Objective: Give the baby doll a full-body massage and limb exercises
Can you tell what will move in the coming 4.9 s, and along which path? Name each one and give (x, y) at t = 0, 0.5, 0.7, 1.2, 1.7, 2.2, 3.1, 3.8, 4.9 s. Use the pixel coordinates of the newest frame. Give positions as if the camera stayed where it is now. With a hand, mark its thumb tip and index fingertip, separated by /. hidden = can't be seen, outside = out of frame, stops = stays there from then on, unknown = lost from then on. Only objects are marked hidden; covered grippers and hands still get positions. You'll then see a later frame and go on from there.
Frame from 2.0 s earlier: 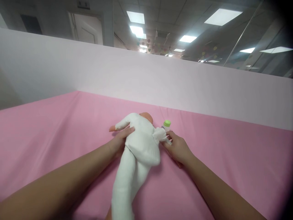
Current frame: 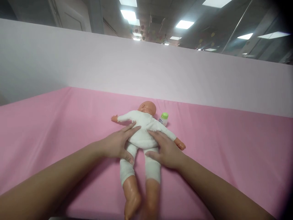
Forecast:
baby doll in white clothes: (142, 136) (141, 134) (141, 135) (141, 137) (141, 137) (142, 140) (141, 149) stops
left hand: (133, 161)/(139, 126) (137, 152)/(140, 144) (137, 150)/(139, 145) (138, 155)/(142, 151) (140, 152)/(139, 150) (140, 151)/(144, 143) (141, 141)/(138, 143) (141, 145)/(146, 134) (141, 150)/(146, 130)
right hand: (148, 152)/(148, 131) (149, 150)/(143, 132) (152, 143)/(147, 136) (145, 161)/(141, 154) (144, 159)/(141, 150) (147, 150)/(144, 140) (147, 146)/(143, 142) (148, 147)/(144, 137) (145, 149)/(145, 131)

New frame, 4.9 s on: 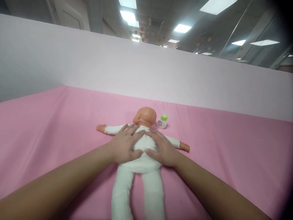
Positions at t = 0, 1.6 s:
baby doll in white clothes: (141, 150) (146, 160)
left hand: (141, 152)/(146, 132) (150, 160)/(162, 138)

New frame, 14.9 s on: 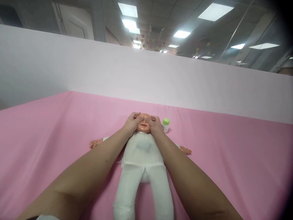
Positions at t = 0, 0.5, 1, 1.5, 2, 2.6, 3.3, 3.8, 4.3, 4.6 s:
left hand: (144, 117)/(140, 114) (140, 118)/(140, 113) (143, 121)/(140, 112) (143, 120)/(142, 115) (144, 120)/(143, 115) (142, 124)/(139, 113) (143, 118)/(139, 113) stops
right hand: (146, 118)/(150, 116) (149, 119)/(150, 115) (147, 122)/(150, 114) (146, 120)/(147, 116) (148, 120)/(147, 117) (150, 125)/(148, 118) (148, 119)/(148, 117) (147, 117)/(149, 115) (149, 117)/(149, 114) (146, 117)/(149, 115)

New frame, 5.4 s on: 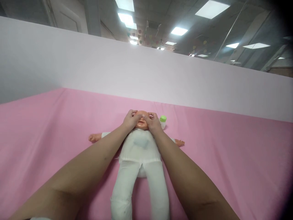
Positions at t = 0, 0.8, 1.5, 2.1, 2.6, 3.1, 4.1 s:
left hand: (141, 114)/(138, 112) (142, 115)/(139, 111) (141, 115)/(138, 111) (133, 114)/(136, 111) (134, 119)/(135, 119) (137, 123)/(134, 123) (139, 122)/(135, 121)
right hand: (143, 115)/(148, 113) (143, 115)/(148, 113) (144, 116)/(147, 113) (149, 116)/(146, 113) (143, 123)/(147, 116) (141, 125)/(147, 115) (144, 123)/(146, 118)

